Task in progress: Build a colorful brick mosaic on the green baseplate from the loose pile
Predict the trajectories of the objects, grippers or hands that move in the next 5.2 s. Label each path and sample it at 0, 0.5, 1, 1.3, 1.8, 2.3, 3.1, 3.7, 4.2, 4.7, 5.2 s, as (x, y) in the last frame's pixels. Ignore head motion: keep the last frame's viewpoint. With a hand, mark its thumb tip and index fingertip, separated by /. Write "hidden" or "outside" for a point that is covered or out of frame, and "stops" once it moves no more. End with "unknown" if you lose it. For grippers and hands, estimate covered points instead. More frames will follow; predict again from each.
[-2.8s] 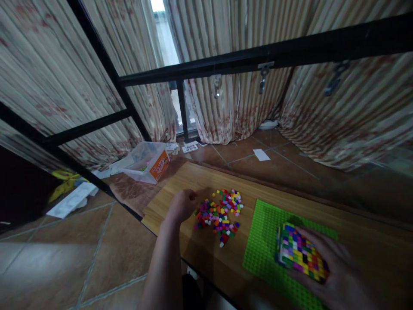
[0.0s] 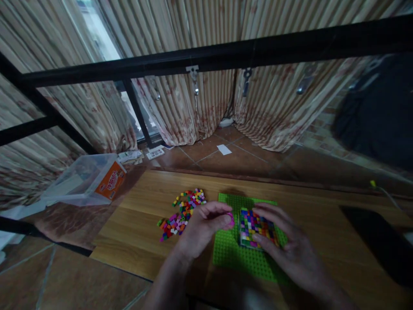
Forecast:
magenta brick: (231, 220) (253, 223) (249, 214) hidden hidden hidden hidden hidden hidden hidden hidden
left hand: (233, 217)/(232, 213) (249, 218)/(246, 212) (244, 207)/(246, 204) (252, 213)/(251, 205) (252, 214)/(252, 207) (238, 210)/(237, 203) (172, 220)/(176, 219) (210, 207)/(210, 207) (244, 214)/(242, 210) (241, 208)/(244, 204) (245, 216)/(245, 205)
right hand: (256, 233)/(252, 213) (254, 230)/(250, 219) (249, 219)/(245, 213) (249, 218)/(246, 211) (249, 219)/(246, 211) (250, 223)/(249, 212) (250, 220)/(250, 207) (256, 213)/(258, 216) (246, 223)/(244, 213) (251, 218)/(249, 210) (250, 218)/(248, 210)

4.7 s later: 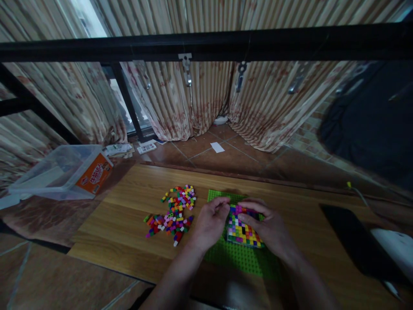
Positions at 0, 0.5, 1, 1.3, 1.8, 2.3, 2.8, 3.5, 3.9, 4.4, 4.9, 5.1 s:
light pink brick: hidden hidden hidden hidden hidden hidden hidden (225, 210) (234, 212) (251, 211) (233, 211) (232, 211)
left hand: (229, 205)/(233, 201) (233, 212)/(234, 202) (232, 218)/(235, 204) (231, 217)/(232, 204) (166, 196)/(171, 193) (177, 203)/(181, 200) (176, 202)/(177, 202) (228, 212)/(226, 210) (223, 211)/(222, 209) (174, 196)/(178, 195) (195, 200)/(200, 197) (224, 212)/(230, 211)
right hand: (239, 215)/(237, 207) (238, 215)/(236, 207) (237, 215)/(236, 208) (239, 216)/(239, 204) (240, 215)/(240, 206) (239, 214)/(239, 208) (241, 210)/(241, 203) (225, 212)/(222, 211) (236, 212)/(232, 205) (253, 211)/(249, 208) (234, 213)/(231, 211) (234, 213)/(232, 210)

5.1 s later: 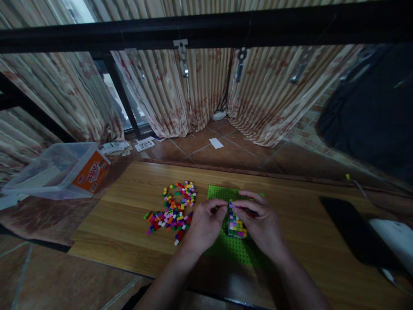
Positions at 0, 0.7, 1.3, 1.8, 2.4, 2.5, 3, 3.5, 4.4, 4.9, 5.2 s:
small lilac brick: hidden hidden hidden hidden hidden hidden hidden (216, 205) (232, 208) (232, 210) hidden
left hand: (225, 206)/(230, 206) (228, 207)/(232, 204) (229, 205)/(235, 209) (200, 199)/(207, 198) (185, 205)/(188, 202) (185, 205)/(188, 204) (182, 203)/(186, 206) (212, 205)/(215, 208) (230, 212)/(234, 204) (231, 212)/(232, 202) (211, 200)/(213, 197)
right hand: (234, 208)/(232, 205) (238, 205)/(235, 200) (237, 205)/(234, 202) (239, 205)/(236, 202) (238, 205)/(236, 202) (238, 205)/(236, 202) (238, 205)/(235, 202) (241, 200)/(235, 200) (236, 206)/(234, 200) stops

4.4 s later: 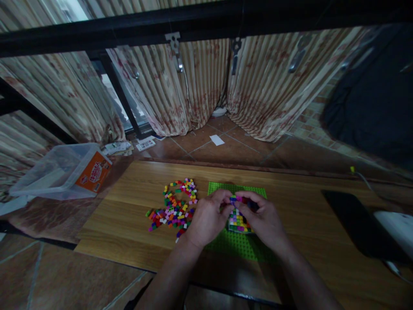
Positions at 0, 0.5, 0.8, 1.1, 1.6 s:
left hand: (230, 208)/(234, 200) (231, 208)/(232, 197) (210, 197)/(213, 193) (164, 209)/(166, 207) (161, 219)/(165, 213)

